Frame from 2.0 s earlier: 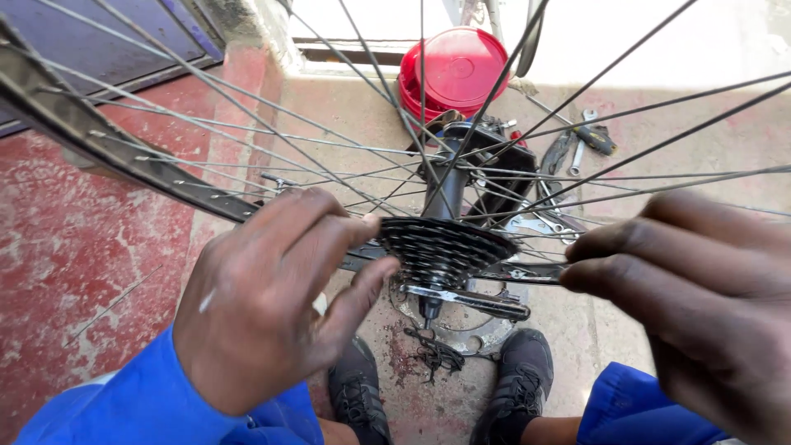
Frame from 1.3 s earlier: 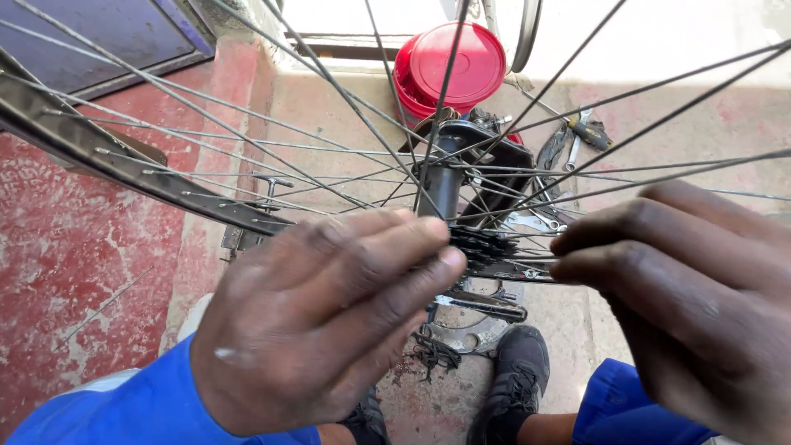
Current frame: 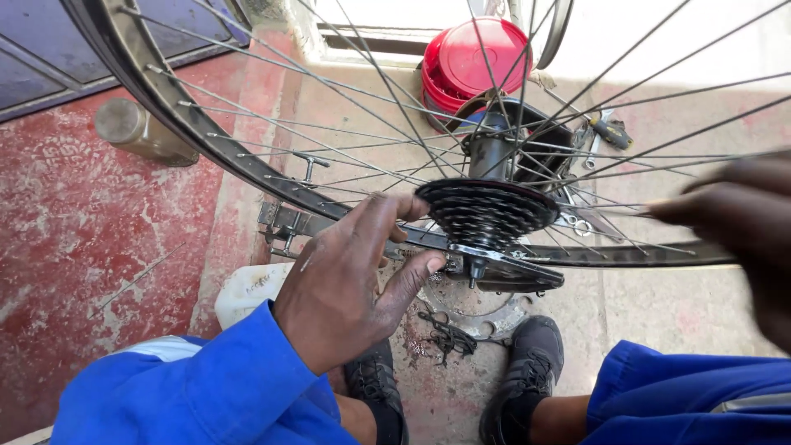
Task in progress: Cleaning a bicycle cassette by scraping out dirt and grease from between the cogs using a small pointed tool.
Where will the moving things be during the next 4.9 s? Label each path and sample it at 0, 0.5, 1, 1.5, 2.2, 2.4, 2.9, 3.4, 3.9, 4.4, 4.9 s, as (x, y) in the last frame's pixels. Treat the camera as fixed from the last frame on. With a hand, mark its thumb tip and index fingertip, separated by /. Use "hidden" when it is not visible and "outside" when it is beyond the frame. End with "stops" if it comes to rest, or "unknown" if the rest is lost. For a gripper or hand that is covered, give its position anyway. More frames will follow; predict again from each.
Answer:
black bicycle cassette: (486, 214) (480, 225) (477, 216) (473, 218) (477, 215) (469, 208) stops
spoked bicycle wheel: (491, 155) (491, 155) (491, 155) (491, 155) (491, 155) (483, 150) (484, 150) (483, 149) (481, 145) (476, 152) (470, 154)
small black-handled screwdriver: (630, 213) (583, 220) (573, 222) (566, 227) (562, 218) (548, 221) (556, 221) (570, 222) (556, 224) (675, 259) (664, 285)
left hand: (434, 260)/(421, 207) (451, 267)/(472, 209) (451, 244)/(400, 228) (452, 254)/(415, 222) (460, 264)/(438, 194) (443, 267)/(397, 252) (443, 280)/(398, 252) (443, 284)/(398, 254) (429, 286)/(393, 282) (399, 273)/(383, 265) (492, 332)/(459, 283)
right hand: (681, 226)/(660, 216) (658, 250)/(620, 223) (659, 257)/(599, 224) (651, 252)/(589, 221) (640, 247)/(579, 218) (614, 243)/(567, 218) (613, 243)/(584, 219) (627, 245)/(605, 225) (606, 248)/(579, 224) (651, 277)/(650, 284) (629, 308)/(631, 309)

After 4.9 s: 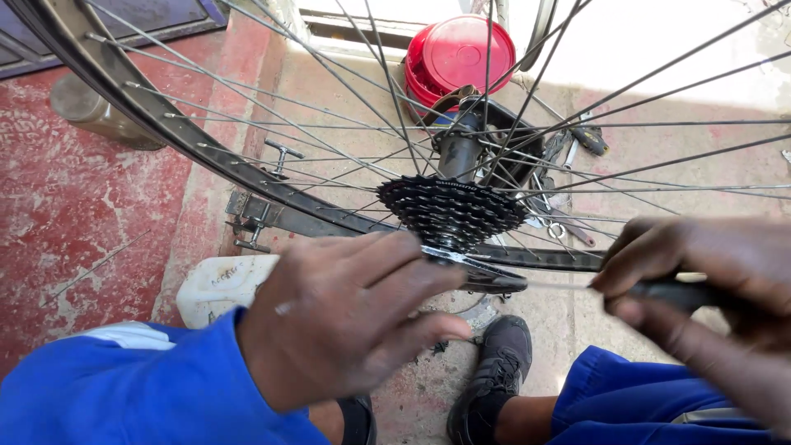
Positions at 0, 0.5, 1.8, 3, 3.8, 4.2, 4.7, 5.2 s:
black bicycle cassette: (450, 210) (450, 210) (471, 246) (469, 248) (474, 248) (467, 246) stops
spoked bicycle wheel: (459, 153) (459, 153) (459, 153) (459, 153) (459, 153) (459, 153) (459, 153) (467, 173)
small black-handled screwdriver: (643, 290) (606, 269) (517, 280) (525, 282) (534, 301) (534, 278) (532, 290) (534, 293)
left hand: (470, 337)/(438, 285) (416, 270)/(370, 267) (458, 248)/(427, 208) (430, 249)/(437, 224) (426, 241)/(438, 213) (430, 240)/(415, 222) (406, 241)/(409, 220) (422, 236)/(405, 224)
right hand: (607, 313)/(609, 314) (587, 301)/(580, 269) (560, 313)/(530, 283) (563, 304)/(539, 283) (572, 318)/(559, 304) (577, 306)/(552, 280) (547, 336)/(550, 294) (553, 319)/(553, 308)

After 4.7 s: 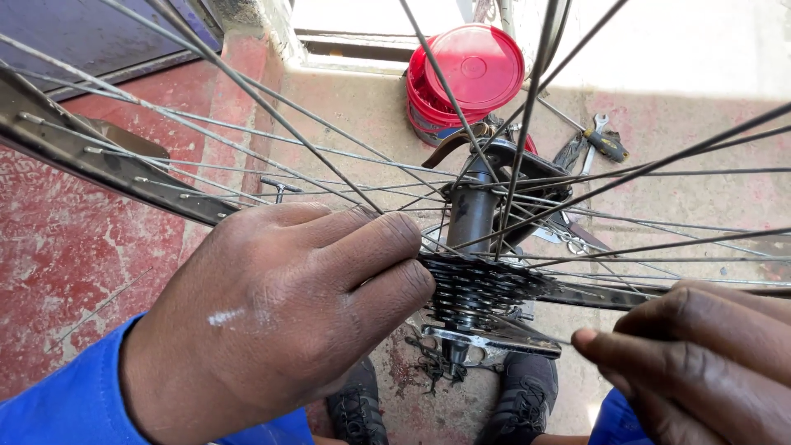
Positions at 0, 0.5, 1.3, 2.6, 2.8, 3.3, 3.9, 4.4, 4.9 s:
black bicycle cassette: (478, 287) (482, 285) (483, 286) (488, 281) (488, 281) (490, 280) (491, 283) (493, 287) (467, 234)
spoked bicycle wheel: (471, 215) (477, 217) (476, 216) (468, 176) stops
small black-handled screwdriver: (556, 340) (559, 343) (544, 332) (528, 321) (531, 321) (535, 325) (535, 325) (541, 332) (581, 291)
left hand: (407, 306)/(410, 284) (426, 296)/(406, 287) (424, 296)/(405, 286) (431, 298)/(445, 279) (429, 301)/(446, 274) (428, 300)/(440, 279) (427, 300)/(442, 277) (428, 304)/(444, 282) (400, 402)/(399, 407)
right hand: (576, 394)/(578, 347) (583, 374)/(583, 363) (589, 370)/(562, 338) (515, 432)/(548, 329) (522, 432)/(554, 329) (516, 441)/(557, 332) (522, 441)/(556, 334) outside/(565, 340) (543, 427)/(571, 333)

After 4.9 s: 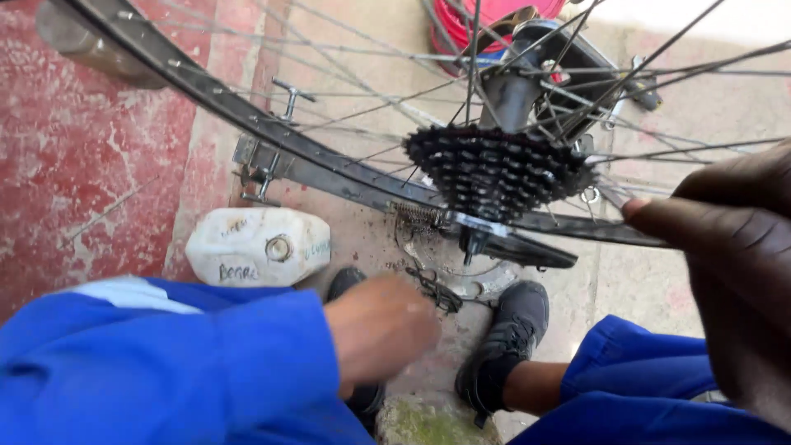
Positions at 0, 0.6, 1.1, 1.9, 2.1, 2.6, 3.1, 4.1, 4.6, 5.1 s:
small black-handled screwdriver: (612, 216) (602, 245) (627, 254) (527, 277) (499, 291) (504, 329) (565, 294) (537, 309) (568, 320) (626, 318)
greasy dark rag strip: (439, 292) (446, 317) (446, 316) (448, 309) (450, 317) (453, 363) (456, 314) (473, 314) (479, 339) (481, 329)
left hand: (403, 333)/(400, 338) (425, 301)/(419, 301) (458, 307)/(449, 308) (439, 284)/(444, 306) (449, 303)/(464, 308) (454, 328)/(458, 346) (454, 290)/(469, 307) (472, 339)/(497, 295) (469, 345)/(496, 295) (472, 336)/(498, 296)
right hand: (555, 345)/(594, 258) (646, 249)/(616, 229) (656, 272)/(625, 253) (579, 322)/(550, 283) (554, 320)/(525, 272) (519, 370)/(523, 317) (596, 310)/(587, 297) (529, 332)/(566, 319) (521, 358)/(576, 338) (545, 345)/(614, 362)

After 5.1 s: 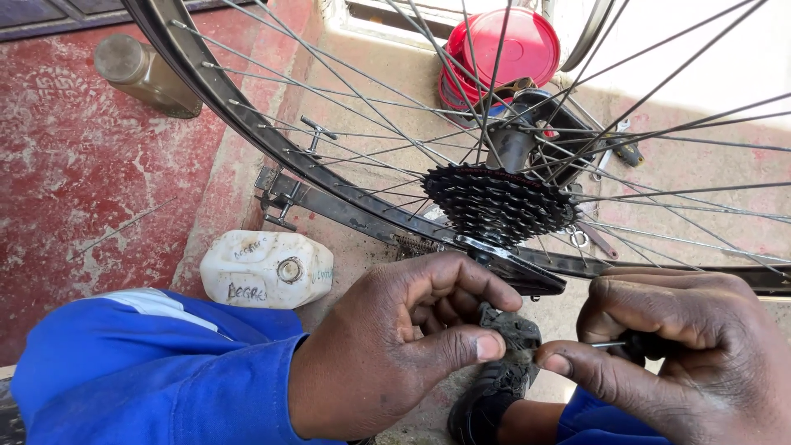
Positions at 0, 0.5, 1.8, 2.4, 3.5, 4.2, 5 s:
black bicycle cassette: (498, 203) (498, 203) (498, 203) (498, 203) (519, 228) (540, 233) (542, 231)
spoked bicycle wheel: (509, 148) (509, 148) (509, 148) (509, 148) (525, 171) (540, 175) (538, 169)
small black-handled screwdriver: (624, 344) (639, 341) (565, 341) hidden hidden hidden hidden
greasy dark rag strip: (513, 340) (530, 351) (525, 346) (517, 321) (516, 307) (539, 302) (537, 298)
left hand: (488, 353)/(512, 318) (501, 364)/(512, 339) (503, 357)/(506, 344) (502, 337)/(503, 333) (464, 238)/(485, 171) (478, 241)/(519, 159) (482, 216)/(524, 156)
right hand: (550, 367)/(614, 384) (553, 356)/(614, 393) (540, 372)/(575, 346) (533, 387)/(528, 313) (555, 313)/(523, 260) (568, 314)/(548, 270) (582, 308)/(544, 271)

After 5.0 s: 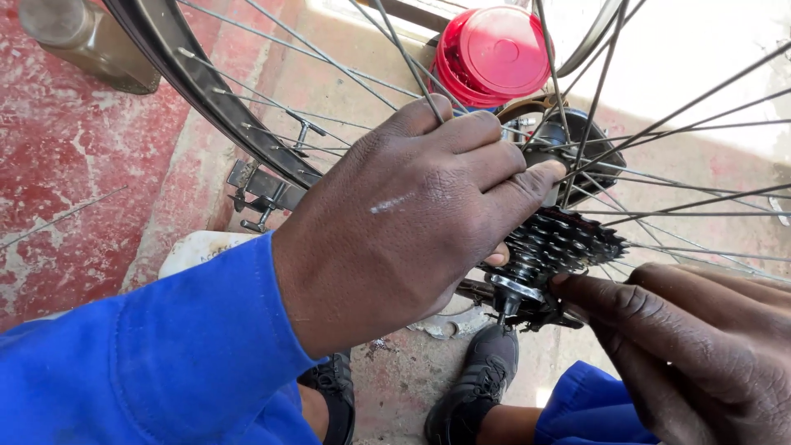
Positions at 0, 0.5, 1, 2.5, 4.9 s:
left hand: (501, 227)/(550, 167) (503, 225)/(549, 170) (515, 251)/(527, 192) (495, 240)/(533, 182) (487, 254)/(508, 204)
right hand: (589, 323)/(553, 285) (592, 326)/(559, 298) (587, 324)/(563, 292) (590, 312)/(569, 291) (584, 332)/(560, 288)

